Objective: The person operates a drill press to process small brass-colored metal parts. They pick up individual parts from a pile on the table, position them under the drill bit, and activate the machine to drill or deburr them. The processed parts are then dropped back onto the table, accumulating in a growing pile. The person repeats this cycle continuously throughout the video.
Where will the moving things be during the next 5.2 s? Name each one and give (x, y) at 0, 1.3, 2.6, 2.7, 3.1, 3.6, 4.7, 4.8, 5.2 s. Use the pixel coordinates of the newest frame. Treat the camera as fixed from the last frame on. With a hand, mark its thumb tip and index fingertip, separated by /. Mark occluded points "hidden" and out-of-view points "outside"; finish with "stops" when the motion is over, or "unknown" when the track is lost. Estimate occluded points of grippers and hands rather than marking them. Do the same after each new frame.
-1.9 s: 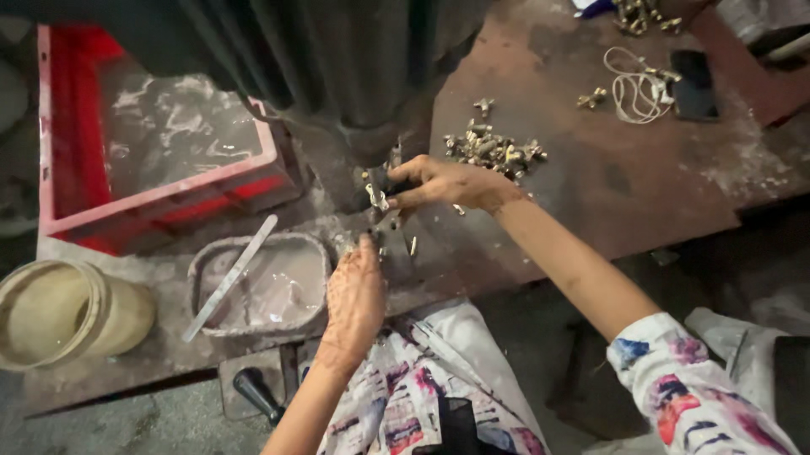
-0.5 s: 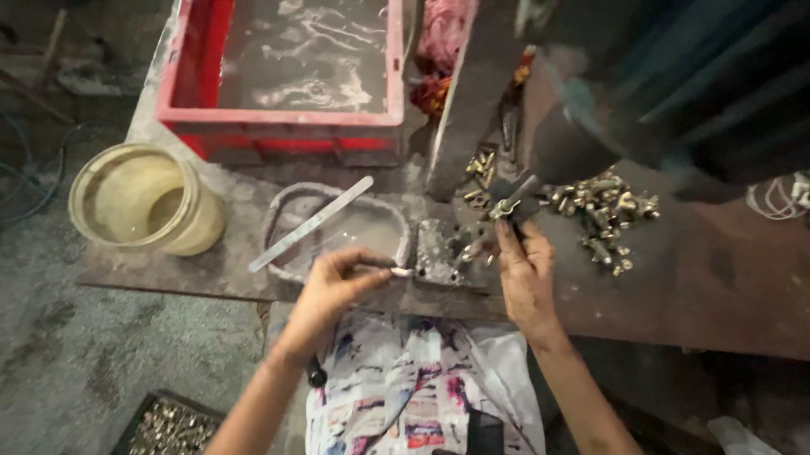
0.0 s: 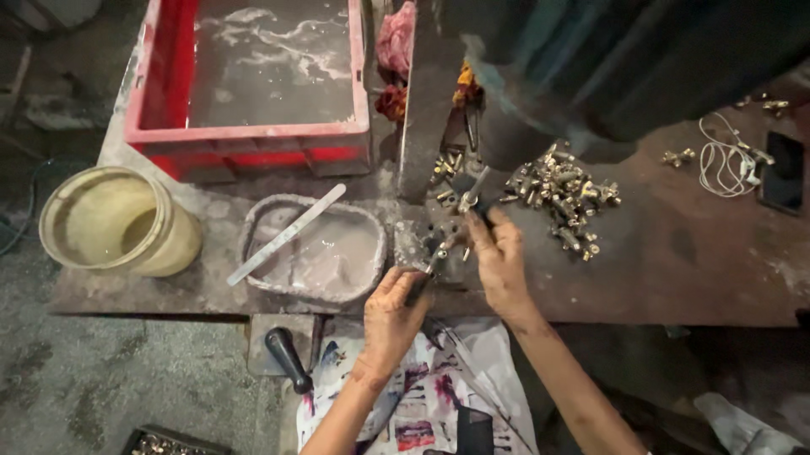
brass valve body: (440, 252) (440, 252) (462, 207) (469, 204) (446, 199) (453, 203) (468, 196) (466, 199) (477, 199)
brass valve body: hidden hidden hidden hidden hidden (510, 288) (440, 253) stops
left hand: (427, 287)/(424, 272) (438, 233)/(424, 194) (460, 224)/(455, 196) (458, 216)/(449, 185) (505, 241)/(519, 210) (496, 306)/(500, 286) (427, 318)/(437, 306) (372, 292)/(383, 279) (361, 283)/(368, 274)
right hand: (471, 213)/(462, 210) (472, 223)/(464, 209) (465, 230)/(457, 221) (473, 218)/(466, 210) (465, 213)/(476, 201) (482, 218)/(463, 209) (468, 221)/(459, 213) (473, 214)/(464, 208) (474, 212)/(464, 208)

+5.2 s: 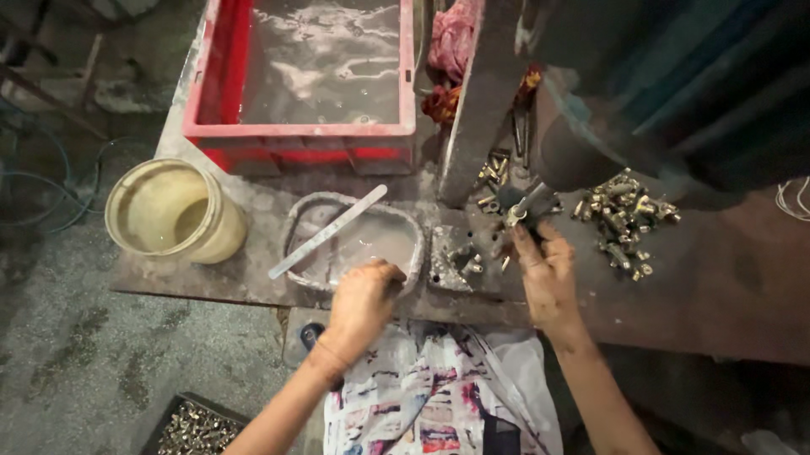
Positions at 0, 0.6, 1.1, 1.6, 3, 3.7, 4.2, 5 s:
black holder block: (525, 206) (520, 211) (517, 218) (526, 213) (494, 330) (518, 227) (504, 229) (519, 211)
brass valve body: (472, 264) (472, 264) (472, 264) (472, 264) (472, 264) (505, 219) (488, 224) (505, 216)
left hand: (390, 289)/(397, 280) (444, 301)/(444, 289) (448, 273)/(452, 250) (437, 295)/(432, 276) (448, 336)/(455, 322) (503, 243)/(508, 211) (565, 255)/(572, 243) (504, 317)/(526, 288)
right hand: (513, 230)/(501, 224) (508, 231)/(500, 225) (508, 235)/(499, 225) (512, 235)/(501, 223) (489, 345)/(485, 319) (504, 240)/(497, 234) (496, 239)/(503, 233) (519, 239)/(499, 226)

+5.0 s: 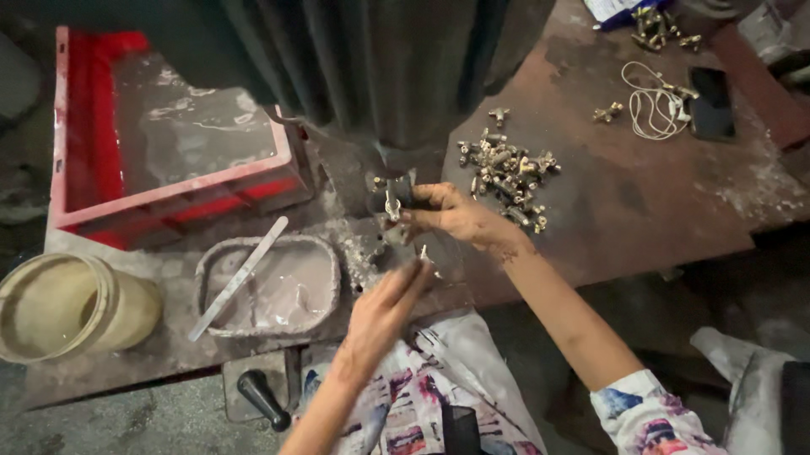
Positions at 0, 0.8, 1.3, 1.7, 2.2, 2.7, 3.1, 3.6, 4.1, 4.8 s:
black holder block: (397, 196) (403, 202) (399, 188) (407, 196) (400, 196) (401, 201) (406, 208) (419, 218) (425, 311) (406, 227)
brass valve body: (392, 205) (390, 202) (389, 198) (397, 204) (390, 203) (391, 206) (394, 209) (402, 262) (410, 314) hidden
brass valve body: (427, 260) (387, 258) (387, 258) (387, 258) (387, 258) (387, 258) (387, 258) (387, 258) (387, 258) (399, 222)
small brass pin: hidden hidden (287, 284) (331, 287) (376, 273) hidden hidden hidden hidden hidden
left hand: (416, 295)/(425, 263) (439, 314)/(445, 304) (306, 311)/(312, 301) (320, 300)/(323, 288) (379, 295)/(372, 280) (366, 262)/(361, 236) (361, 303)/(353, 282) (354, 256)/(353, 230) (385, 321)/(393, 305) (388, 242)/(379, 217)
right hand: (405, 221)/(387, 215) (398, 216)/(391, 215) (398, 212)/(387, 209) (401, 212)/(395, 211) (400, 218)/(391, 217) (399, 220)/(390, 213) (400, 222)/(392, 220) (411, 229)/(402, 219) (425, 324)/(416, 303) (405, 245)/(398, 238)

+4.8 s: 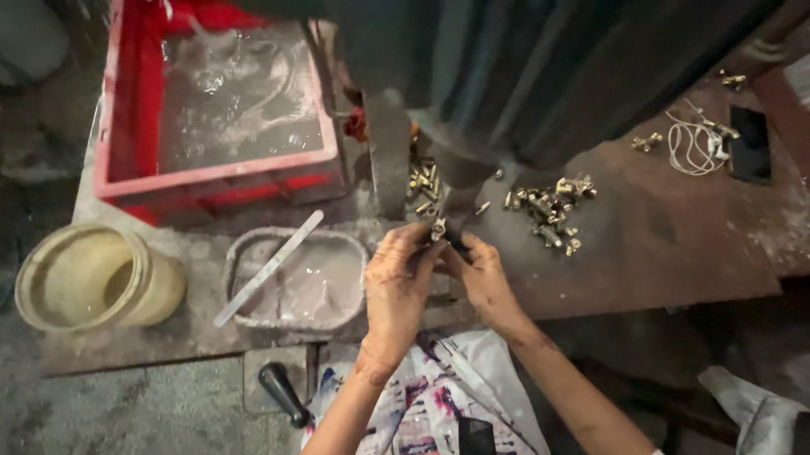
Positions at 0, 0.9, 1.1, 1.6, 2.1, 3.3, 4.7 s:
black holder block: (449, 238) (451, 216) (447, 201) (441, 206) (452, 205) (454, 230) (445, 209)
brass valve body: (438, 230) (432, 214) (426, 201) (421, 206) (435, 209) (439, 225) (439, 213)
brass valve body: hidden hidden hidden (506, 272) (471, 269) (424, 272) (424, 272)
left hand: (435, 252)/(429, 226) (528, 222)/(533, 212) (505, 244)/(528, 224) (495, 290)/(497, 266) (458, 301)/(467, 274) (474, 339)/(478, 328) (406, 303)/(401, 289)
right hand: (443, 254)/(434, 246) (442, 229)/(443, 218) (436, 221)/(470, 203) (434, 221)/(436, 208) (457, 228)/(438, 219) (443, 227)/(435, 217) (442, 229)/(433, 222)

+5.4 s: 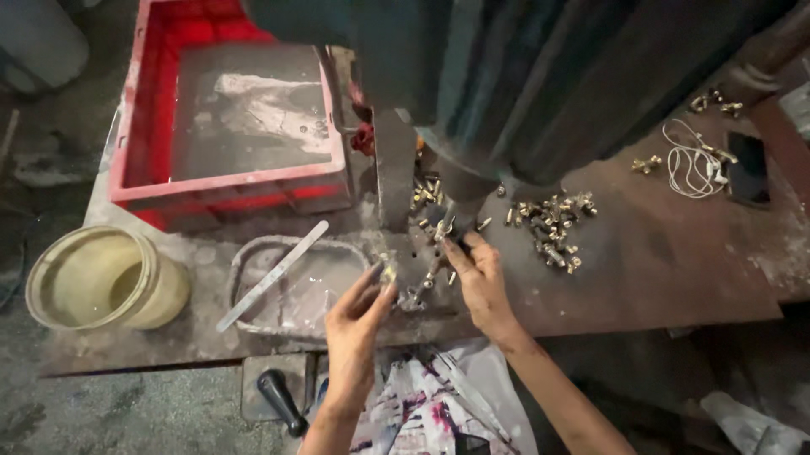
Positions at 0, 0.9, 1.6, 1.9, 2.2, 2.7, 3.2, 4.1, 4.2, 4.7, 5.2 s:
black holder block: (454, 227) (453, 226) (438, 276) (439, 270) (458, 230) (451, 232) (447, 222) (441, 222) (437, 221) (439, 232) (444, 204)
brass valve body: (444, 227) (434, 213) (330, 202) hidden hidden hidden hidden hidden hidden hidden hidden
brass valve body: (429, 279) hidden hidden (426, 267) (447, 225) (428, 234) (430, 226) (430, 227) (430, 225) (432, 227) (444, 213)
brass valve body: hidden hidden hidden hidden hidden hidden (483, 315) (417, 274) stops
left hand: (390, 290)/(380, 264) (403, 266)/(411, 241) (336, 284)/(336, 264) (417, 286)/(414, 256) (436, 242)/(436, 211) (541, 262)/(561, 245) (472, 327)/(471, 308) (486, 243)/(487, 239) (484, 243)/(485, 240) (454, 355)/(463, 340) (332, 310)/(339, 299)
right hand: (446, 241)/(437, 235) (446, 249)/(442, 241) (444, 308)/(437, 290) (441, 279)/(442, 259) (447, 238)/(441, 231) (441, 239)/(436, 228) (452, 239)/(438, 233) (447, 245)/(429, 230) (447, 243)/(433, 225) (440, 237)/(433, 231) (440, 229)/(428, 224)

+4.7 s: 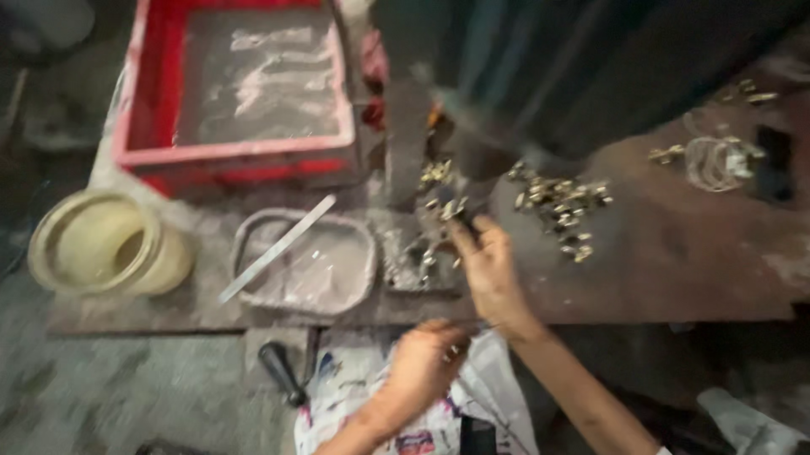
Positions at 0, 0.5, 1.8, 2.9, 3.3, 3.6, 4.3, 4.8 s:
black holder block: (458, 215) (465, 187) (464, 203) (458, 237) (443, 254) (454, 240) (473, 208) (467, 198)
brass valve body: (449, 210) (457, 195) (457, 206) (443, 232) hidden hidden hidden hidden
brass valve body: (427, 259) (427, 259) (427, 259) hidden hidden (443, 234) (462, 203) (447, 201)
left hand: (462, 341)/(473, 327) (342, 286)/(349, 276) (422, 251)/(424, 234) (422, 256)/(419, 233) (338, 246)/(338, 224) (439, 260)/(438, 227) (464, 220)/(469, 191) (566, 277)/(561, 255)
right hand: (458, 220)/(451, 213) (460, 212)/(448, 206) (462, 220)/(453, 217) (457, 272)/(457, 264) (453, 278)/(440, 261) (451, 253)/(446, 239) (459, 226)/(451, 212) (461, 218)/(451, 208)

